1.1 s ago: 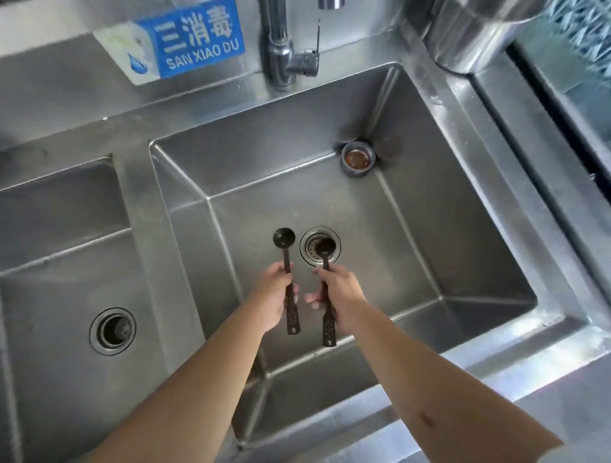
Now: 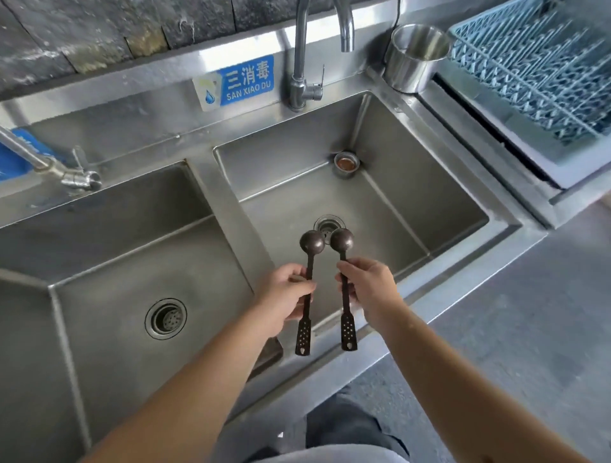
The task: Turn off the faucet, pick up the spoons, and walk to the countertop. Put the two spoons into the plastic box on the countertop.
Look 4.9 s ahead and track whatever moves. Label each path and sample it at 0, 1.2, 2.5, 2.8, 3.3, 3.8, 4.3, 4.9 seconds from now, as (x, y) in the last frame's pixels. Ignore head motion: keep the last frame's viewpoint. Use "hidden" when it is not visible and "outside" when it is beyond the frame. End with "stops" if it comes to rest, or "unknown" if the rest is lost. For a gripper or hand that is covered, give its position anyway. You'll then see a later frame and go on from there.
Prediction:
dark brown long-handled spoon: (307, 291) outside hidden hidden hidden hidden hidden hidden

